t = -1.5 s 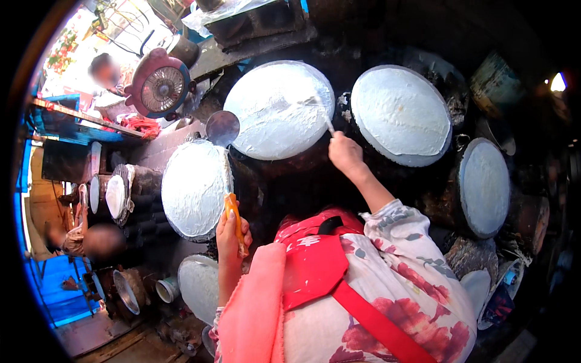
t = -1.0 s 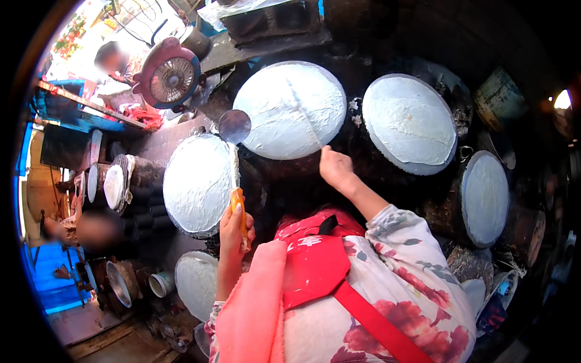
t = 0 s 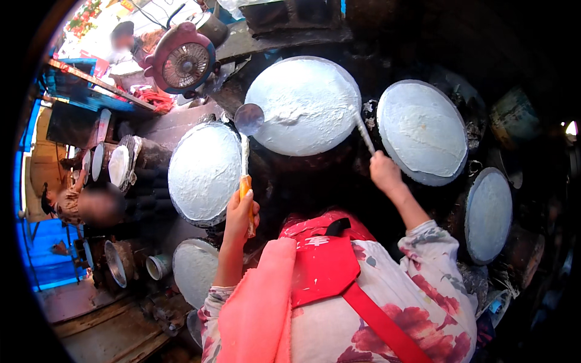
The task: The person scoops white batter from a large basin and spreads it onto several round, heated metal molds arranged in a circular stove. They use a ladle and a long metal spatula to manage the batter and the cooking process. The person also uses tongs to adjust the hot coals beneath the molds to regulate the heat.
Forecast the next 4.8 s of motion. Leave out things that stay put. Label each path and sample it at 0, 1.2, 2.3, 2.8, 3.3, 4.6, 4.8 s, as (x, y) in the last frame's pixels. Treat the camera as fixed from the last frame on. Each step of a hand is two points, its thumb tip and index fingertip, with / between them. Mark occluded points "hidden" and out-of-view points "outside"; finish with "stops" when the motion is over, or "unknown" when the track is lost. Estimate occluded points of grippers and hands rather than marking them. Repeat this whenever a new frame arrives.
metal ladle with orange handle: (245, 166) (218, 167) (171, 238) (176, 235) (226, 209) (314, 196) (311, 205)
long metal spatula: (364, 132) (323, 97) (303, 141) (331, 148) (383, 186) (429, 147) (386, 138)
left hand: (249, 191)/(252, 188) (217, 202)/(234, 184) (176, 257)/(183, 244) (179, 257)/(188, 244) (216, 235)/(231, 225) (302, 226)/(318, 214) (302, 236)/(317, 224)
right hand: (365, 162)/(370, 164) (331, 139)/(333, 140) (334, 173)/(341, 172) (341, 195)/(348, 196) (388, 232)/(395, 236) (431, 191)/(434, 195) (403, 163)/(409, 161)

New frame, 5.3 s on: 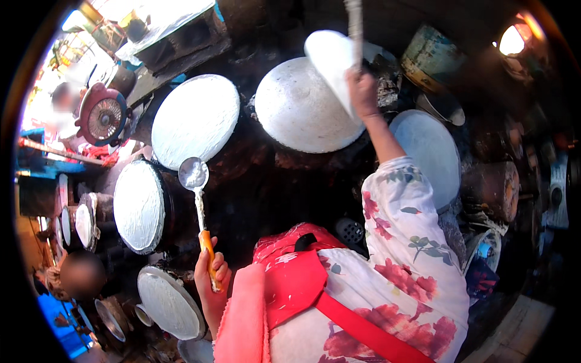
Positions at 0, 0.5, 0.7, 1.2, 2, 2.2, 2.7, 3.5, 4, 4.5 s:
metal ladle with orange handle: (202, 221) (226, 197) (220, 192) (211, 190) (166, 300) (186, 354) (204, 342) outside outside hidden
long metal spatula: (356, 36) (524, 292) (446, 351) (417, 349) (268, 238) (268, 247) (271, 257) (242, 271) (252, 269) (243, 260)
thin round white flatbread: (333, 65) (488, 227) (449, 305) (425, 285) stops
left hand: (203, 250)/(214, 239) (214, 220)/(229, 216) (203, 210)/(220, 208) (195, 207)/(212, 208) (184, 323)/(186, 312) outside/(205, 357) (216, 347)/(215, 350) outside outside unknown
right hand: (349, 73)/(350, 76) (508, 277)/(509, 277) (437, 332)/(438, 333) (406, 339)/(400, 340) (296, 245)/(304, 242) (293, 248)/(298, 243) (290, 263)/(302, 257) (256, 270)/(267, 264) (271, 267)/(280, 261) (264, 259)/(273, 255)

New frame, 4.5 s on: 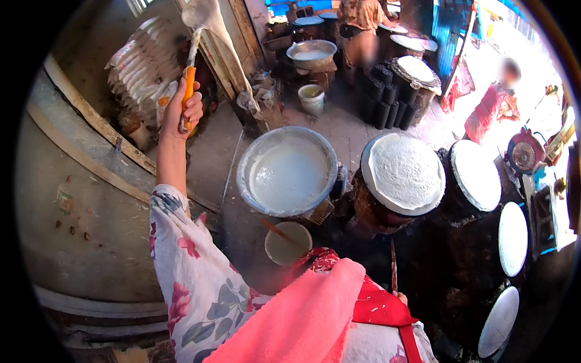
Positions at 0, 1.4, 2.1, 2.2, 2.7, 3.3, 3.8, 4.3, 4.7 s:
metal ladle with orange handle: (192, 60) (378, 91) (530, 234) (530, 260) (505, 330) (506, 317) (511, 302) (514, 287) (512, 281)
long metal spatula: (394, 270) (424, 289) (489, 312) (485, 323) (473, 349) (479, 348) (491, 333) (494, 335) (496, 334)
left hand: (183, 83)/(197, 89) (360, 108)/(371, 116) (524, 229)/(521, 239) (527, 254)/(521, 264) (498, 327)/(497, 325) (497, 310)/(506, 309) (501, 296)/(511, 294) (503, 286)/(512, 280) (501, 280)/(510, 274)
right hand: (394, 291)/(392, 297) (407, 309)/(399, 313) (472, 319)/(469, 317) (472, 326)/(470, 323) (464, 343)/(460, 342) (468, 341)/(465, 343) (476, 332)/(475, 333) (479, 341)/(476, 342) (480, 343)/(478, 343)

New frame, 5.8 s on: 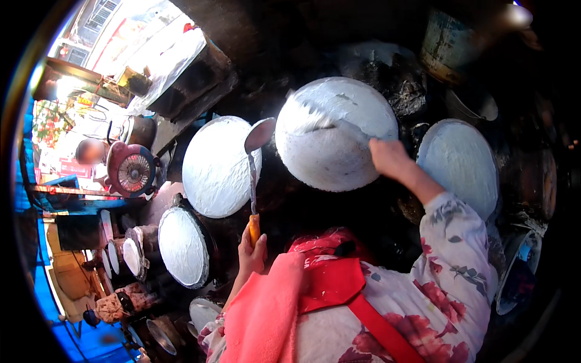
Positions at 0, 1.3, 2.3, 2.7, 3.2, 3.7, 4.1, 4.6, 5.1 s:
metal ladle with orange handle: (253, 195) (233, 193) (249, 196) (259, 196) (268, 189) (271, 193) (269, 190) (280, 175) (302, 137)
long metal spatula: (340, 125) (316, 182) (330, 194) (364, 186) (359, 147) (359, 147) (379, 148) (355, 161) (351, 126)
left hand: (264, 236)/(254, 219) (240, 231)/(237, 214) (247, 226)/(251, 222) (258, 225)/(264, 217) (265, 220)/(270, 212) (267, 220)/(274, 215) (267, 215)/(270, 213) (281, 197)/(279, 198) (305, 161)/(305, 162)
right hand: (377, 152)/(376, 149) (318, 207)/(318, 212) (348, 233)/(353, 234) (377, 224)/(379, 226) (367, 169)/(370, 170) (366, 182)/(367, 181) (384, 180)/(384, 179) (354, 205)/(357, 207) (352, 164)/(354, 169)

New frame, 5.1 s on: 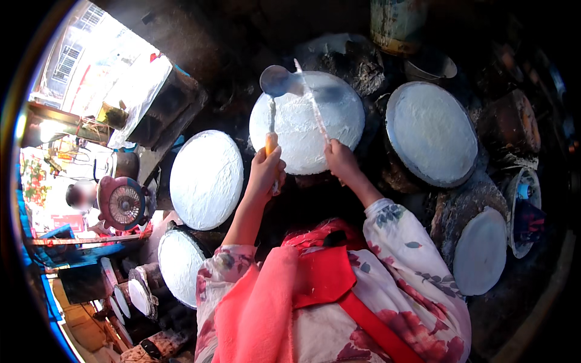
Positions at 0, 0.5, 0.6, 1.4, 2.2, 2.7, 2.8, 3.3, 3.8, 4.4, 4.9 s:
metal ladle with orange handle: (272, 127) (267, 130) (266, 130) (263, 147) (227, 170) (206, 245) (209, 260) (247, 306) (265, 338) outside outside
long metal spatula: (316, 111) (338, 99) (325, 116) (309, 137) (318, 134) (326, 135) (330, 125) (327, 187) (294, 226) (278, 362) (262, 342)
thin round white flatbread: hidden hidden hidden hidden (226, 342) (226, 342) (226, 342) (226, 342) (226, 342) (240, 346) (212, 347)
left hand: (279, 147)/(280, 150) (276, 150)/(274, 152) (274, 149)/(273, 152) (271, 166)/(270, 170) (217, 200)/(236, 184) (208, 272)/(218, 256) (213, 288)/(223, 271) (252, 330)/(261, 318) (278, 347)/(284, 336) outside outside
right hand: (326, 145)/(330, 150) (353, 129)/(357, 133) (346, 142)/(351, 143) (330, 164)/(335, 169) (342, 149)/(344, 150) (343, 153)/(350, 153) (350, 157)/(356, 160) (344, 212)/(351, 211) (335, 238)/(341, 233) (276, 339)/(272, 338) (201, 332)/(205, 331)

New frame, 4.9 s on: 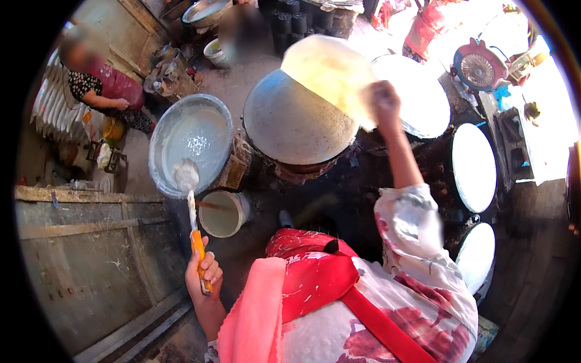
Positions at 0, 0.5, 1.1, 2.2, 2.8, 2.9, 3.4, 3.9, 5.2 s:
metal ladle with orange handle: (194, 223) (286, 143) (318, 233) (218, 131) (149, 170) (147, 167) (135, 160) (138, 151) (136, 145)
long metal spatula: (370, 186) (511, 251) outside (351, 188) (359, 142) (358, 146) (342, 173) (329, 165) (335, 137)
thin round white flatbread: (330, 76) (446, 266) outside hidden hidden hidden hidden outside outside
left hand: (193, 250)/(204, 238) (253, 160)/(274, 162) (275, 215)/(289, 223) (190, 181)/(215, 167) (148, 188)/(155, 183) (144, 185)/(151, 180) (130, 175)/(138, 172) (127, 164)/(136, 164) (125, 157)/(132, 158)
right hand: (374, 84)/(372, 90) (462, 267)/(464, 260) outside (341, 241)/(344, 249) (332, 156)/(326, 161) (336, 147)/(328, 151) (325, 151)/(321, 150) (318, 142)/(311, 137) (335, 119)/(325, 113)

